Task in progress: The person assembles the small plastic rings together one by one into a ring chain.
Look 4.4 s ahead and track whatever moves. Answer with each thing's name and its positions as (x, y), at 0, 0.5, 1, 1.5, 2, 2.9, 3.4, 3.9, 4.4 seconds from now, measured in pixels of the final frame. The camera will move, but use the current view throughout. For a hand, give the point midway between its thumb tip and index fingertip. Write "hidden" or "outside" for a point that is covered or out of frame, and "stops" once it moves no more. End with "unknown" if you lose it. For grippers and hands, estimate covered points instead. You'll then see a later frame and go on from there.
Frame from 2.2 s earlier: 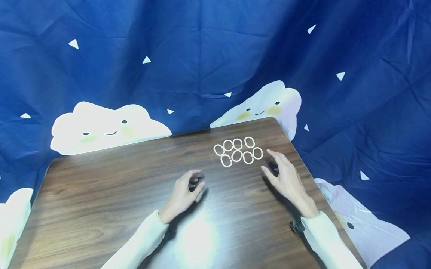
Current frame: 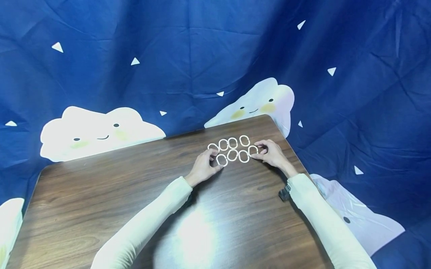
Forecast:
white plastic ring: (222, 160) (222, 160) (222, 161) (219, 165) (216, 172) (213, 183) (214, 186) (216, 187) (218, 189)
white plastic ring: (253, 151) (253, 151) (255, 152) (256, 154) (256, 156) (257, 158) (252, 163) (242, 170) (234, 176)
left hand: (225, 160) (228, 159) (228, 160) (227, 165) (223, 168) (217, 176) (217, 181) (218, 183) (220, 184)
right hand: (259, 151) (258, 151) (260, 153) (259, 153) (264, 151) (266, 155) (262, 160) (252, 166) (244, 173)

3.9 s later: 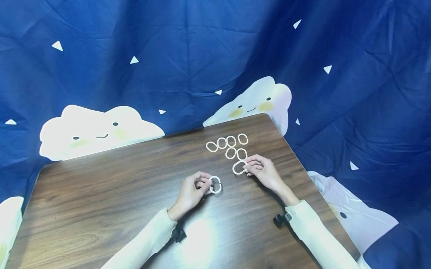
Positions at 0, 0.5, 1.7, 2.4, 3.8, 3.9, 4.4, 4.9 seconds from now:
white plastic ring: (215, 185) (217, 186) (223, 188) (223, 191) (226, 198) stops
white plastic ring: (240, 167) (232, 173) (226, 181) (224, 185) (226, 187) (227, 187) (226, 189) (224, 189)
left hand: (217, 181) (219, 182) (225, 185) (225, 187) (227, 185) (227, 185) (227, 186) (225, 188)
right hand: (250, 164) (243, 170) (235, 178) (235, 181) (234, 181) (234, 181) (232, 181) (238, 167)

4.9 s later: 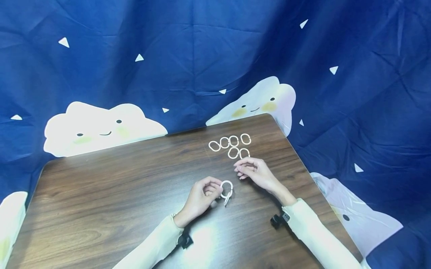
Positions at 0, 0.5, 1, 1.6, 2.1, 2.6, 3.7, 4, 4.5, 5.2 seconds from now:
white plastic ring: (244, 154) (244, 154) (244, 154) (244, 155) (247, 157) (249, 158) (249, 162) (246, 164) (241, 168) (237, 175)
right hand: (241, 167) (249, 155) (250, 151) (248, 155) (250, 156) (251, 155) (257, 158) (254, 160) (250, 164) (247, 170)

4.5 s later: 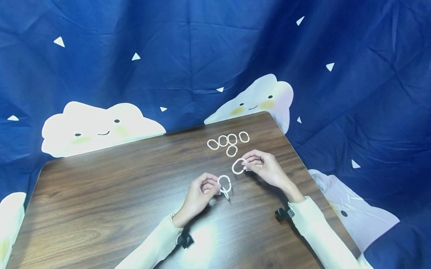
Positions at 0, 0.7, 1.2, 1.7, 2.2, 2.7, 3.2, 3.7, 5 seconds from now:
white plastic ring: (226, 194) (226, 194) (227, 194) (228, 195) (227, 195) (226, 196) (223, 196) (220, 198) (225, 208)
white plastic ring: (224, 184) (225, 184) (225, 184) (226, 184) (226, 185) (225, 185) (226, 187) (224, 189) (224, 202)
white plastic ring: (239, 166) (235, 172) (231, 176) (229, 177) (228, 178) (227, 179) (225, 180) (229, 175) (224, 192)
right hand: (248, 162) (245, 168) (241, 171) (240, 174) (238, 174) (236, 176) (234, 175) (238, 170) (232, 185)

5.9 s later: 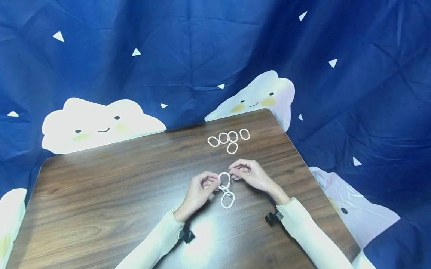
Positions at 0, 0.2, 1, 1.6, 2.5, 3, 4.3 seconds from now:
white plastic ring: (232, 148) (232, 148) (232, 148) (232, 148) (232, 151) (233, 157) (226, 166)
right hand: (235, 170) (237, 167) (241, 148) (238, 146) (237, 151) (236, 153) (234, 161)

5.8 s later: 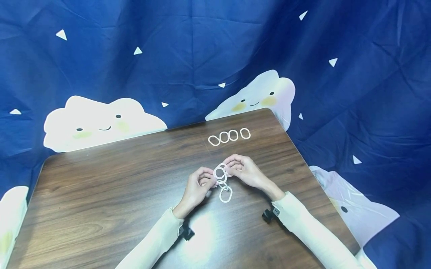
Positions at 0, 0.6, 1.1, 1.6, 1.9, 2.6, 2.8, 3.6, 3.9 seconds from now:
white plastic ring: (220, 176) (219, 176) (218, 177) (220, 178) (219, 178) (221, 179) (223, 180) (226, 183) (221, 184)
right hand: (229, 167) (230, 167) (227, 169) (228, 168) (231, 162) (230, 163) (229, 164) (229, 162) (236, 151)

